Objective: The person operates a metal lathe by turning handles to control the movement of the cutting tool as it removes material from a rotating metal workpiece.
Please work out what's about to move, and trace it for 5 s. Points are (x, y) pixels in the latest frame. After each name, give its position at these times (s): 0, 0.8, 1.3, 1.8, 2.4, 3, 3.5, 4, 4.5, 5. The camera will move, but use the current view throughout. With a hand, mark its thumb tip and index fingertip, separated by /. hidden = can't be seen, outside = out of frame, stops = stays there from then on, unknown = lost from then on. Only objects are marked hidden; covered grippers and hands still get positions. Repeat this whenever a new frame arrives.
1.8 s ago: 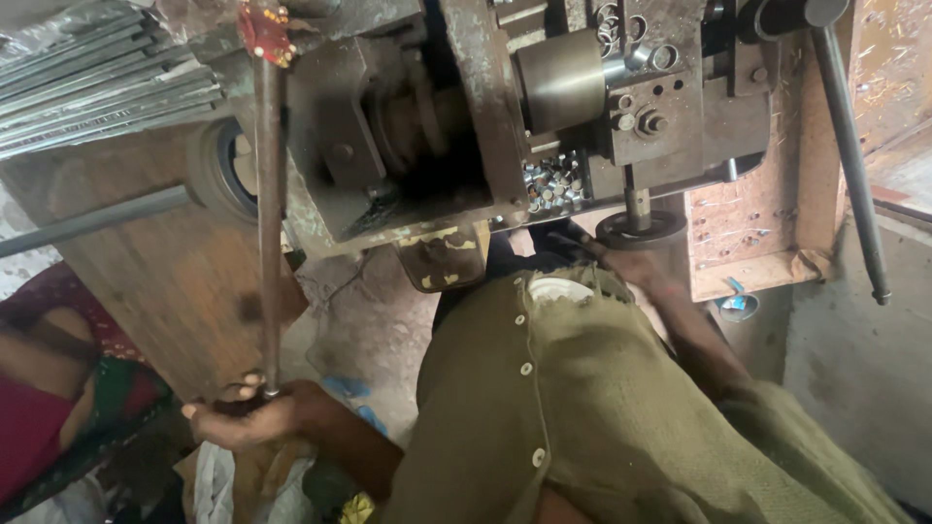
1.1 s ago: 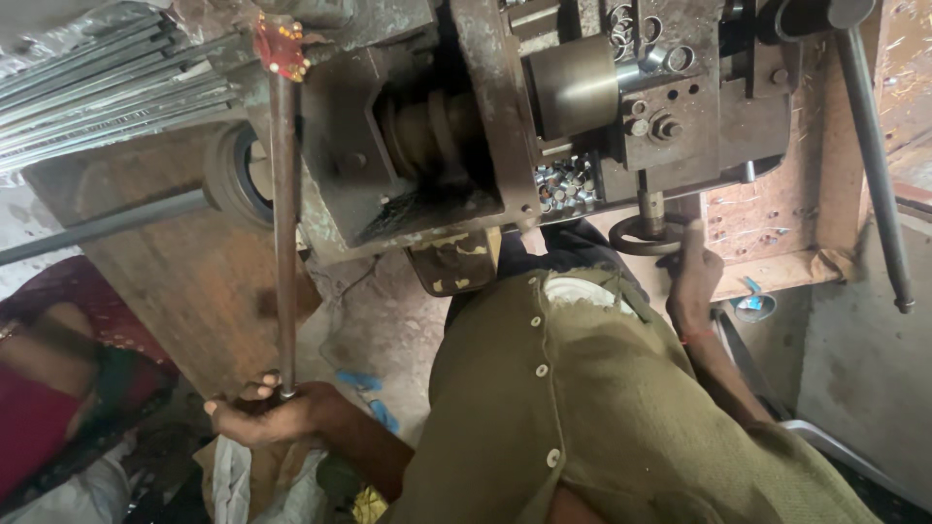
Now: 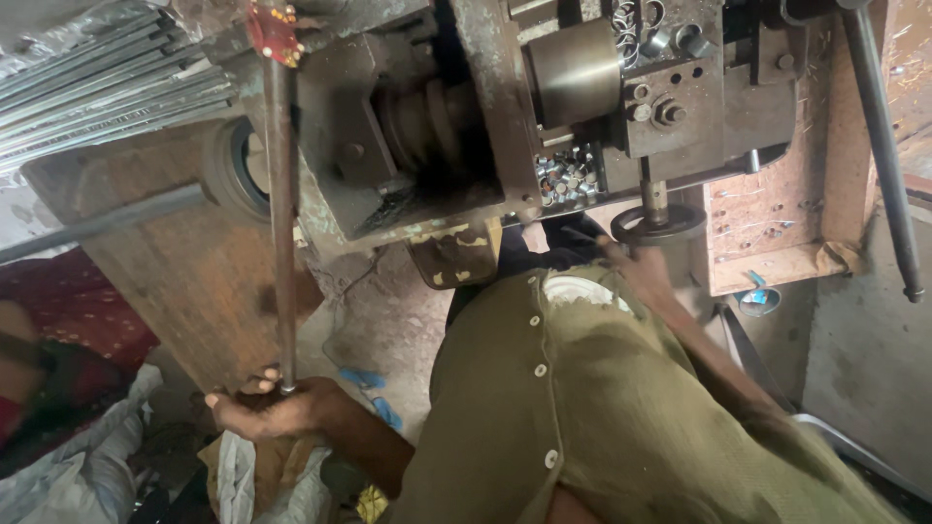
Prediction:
left hand: (227, 399)/(211, 392) (231, 402)/(207, 397) (208, 408)/(206, 386) (210, 411)/(214, 386) (209, 412)/(216, 388) (221, 402)/(220, 386) (206, 402)/(230, 383) (207, 408)/(226, 387) (217, 407)/(214, 386) (222, 405)/(207, 384)
right hand: (620, 238)/(623, 238) (626, 236)/(623, 230) (628, 243)/(627, 243) (718, 208)/(676, 236) (673, 224)/(660, 250) (633, 248)/(631, 248) (631, 248)/(632, 244) (661, 230)/(648, 243) (720, 205)/(675, 229) (663, 225)/(656, 257)

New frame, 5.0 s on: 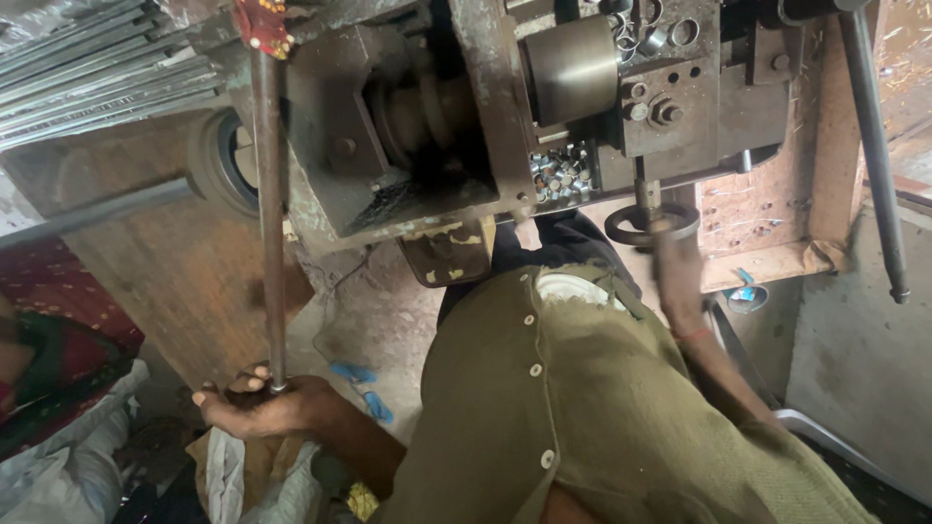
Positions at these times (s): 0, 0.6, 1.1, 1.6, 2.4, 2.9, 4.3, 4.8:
left hand: (211, 406)/(196, 385) (230, 389)/(189, 399) (194, 407)/(218, 387) (198, 415)/(198, 388) (216, 401)/(205, 387) (236, 388)/(191, 396) (198, 410)/(205, 399) (234, 391)/(198, 394)
right hand: (660, 228)/(653, 259) (614, 247)/(614, 246) (637, 247)/(637, 244) (674, 222)/(651, 222) (702, 215)/(670, 233) (667, 242)/(658, 253) (712, 216)/(669, 221) (724, 209)/(683, 252)

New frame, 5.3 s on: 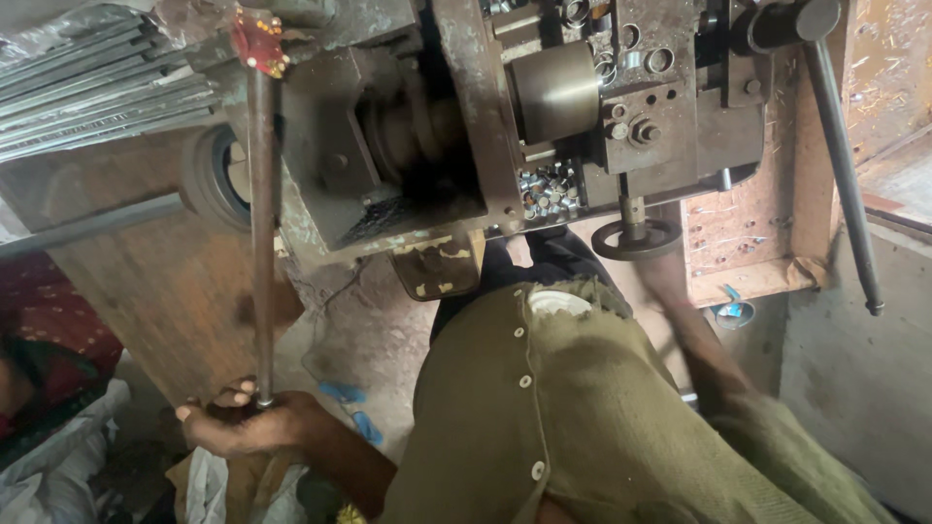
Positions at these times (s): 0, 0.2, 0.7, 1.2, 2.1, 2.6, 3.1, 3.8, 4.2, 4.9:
left hand: (202, 410)/(174, 407) (212, 404)/(177, 410) (235, 394)/(189, 408) (197, 416)/(177, 401) (194, 425)/(205, 401) (229, 393)/(186, 405) (208, 408)/(208, 409) (187, 424)/(203, 399) (216, 405)/(179, 400) (199, 410)/(184, 394)
right hand: (626, 241)/(624, 238) (635, 266)/(629, 274) (602, 251)/(606, 248) (611, 258)/(608, 271) (690, 221)/(654, 247) (651, 250)/(645, 258) (620, 247)/(618, 237) (657, 236)/(636, 241) (707, 219)/(663, 251) (615, 241)/(614, 233)

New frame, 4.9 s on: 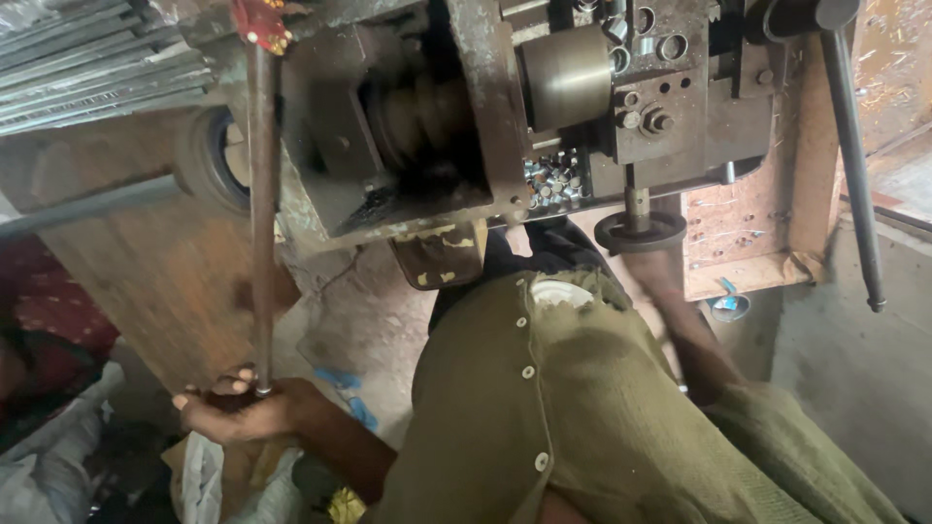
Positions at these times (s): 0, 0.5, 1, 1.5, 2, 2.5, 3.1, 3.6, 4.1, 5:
long metal lever with red cloth: (264, 213) (280, 219) (265, 219) (263, 222) (265, 221) (273, 225) (280, 222) (261, 224) (261, 222) (261, 216)
left hand: (196, 403)/(180, 386) (204, 415)/(212, 387) (188, 412)/(192, 390) (202, 403)/(177, 394) (211, 403)/(187, 388) (187, 408)/(181, 384) (194, 411)/(221, 388) (171, 423)/(196, 398) (174, 418)/(195, 395) (202, 406)/(170, 392)
right hand: (618, 236)/(617, 228) (623, 234)/(624, 229) (642, 241)/(638, 237) (695, 223)/(655, 220) (706, 214)/(665, 254) (615, 234)/(613, 232) (629, 241)/(622, 234) (619, 249)/(615, 240) (703, 222)/(661, 238) (635, 240)/(629, 239)

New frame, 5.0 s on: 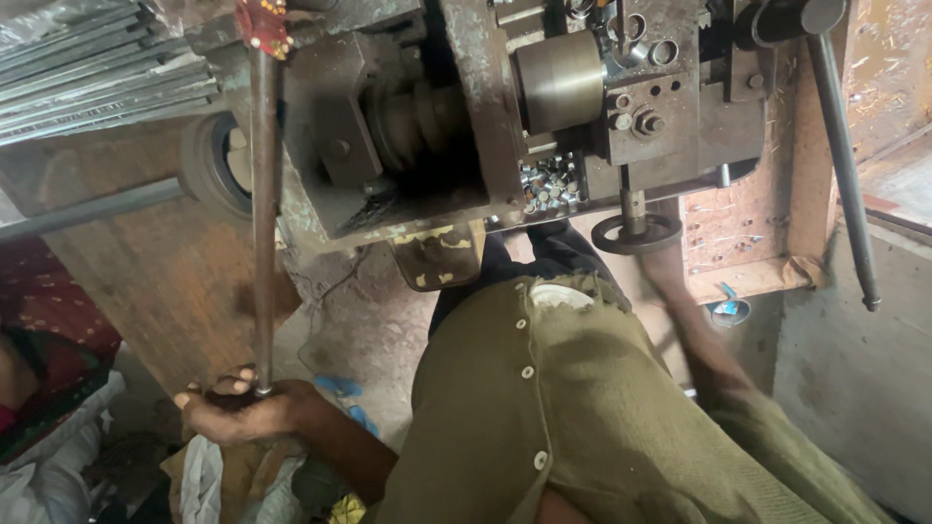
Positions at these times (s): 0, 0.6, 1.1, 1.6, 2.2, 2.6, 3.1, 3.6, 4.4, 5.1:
left hand: (206, 399)/(175, 386) (249, 372)/(191, 401) (211, 394)/(171, 390) (221, 397)/(181, 390) (197, 406)/(188, 382) (222, 388)/(177, 390) (222, 381)/(170, 404) (185, 407)/(186, 386) (201, 407)/(189, 390) (197, 409)/(174, 391)
right hand: (631, 240)/(626, 240) (616, 242)/(609, 234) (599, 253)/(599, 252) (703, 217)/(659, 239) (636, 236)/(626, 242) (650, 254)/(638, 263) (604, 242)/(607, 236) (600, 255)/(605, 242) (706, 215)/(666, 254) (637, 259)/(628, 264)

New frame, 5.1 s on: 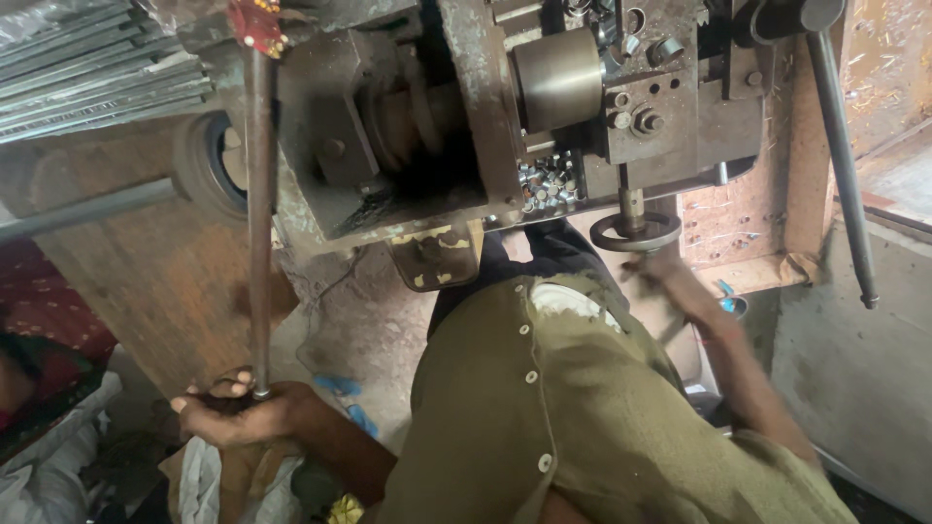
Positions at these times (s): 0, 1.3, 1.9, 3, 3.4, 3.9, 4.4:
left hand: (189, 411)/(166, 393) (176, 409)/(193, 383) (183, 416)/(187, 384) (207, 395)/(169, 400) (189, 406)/(195, 393) (195, 403)/(175, 390) (207, 401)/(176, 387)
right hand: (634, 258)/(625, 263) (691, 217)/(652, 219) (662, 229)/(639, 248) (608, 253)/(612, 244) (608, 249)/(601, 259) (703, 215)/(656, 223) (691, 214)/(659, 243)

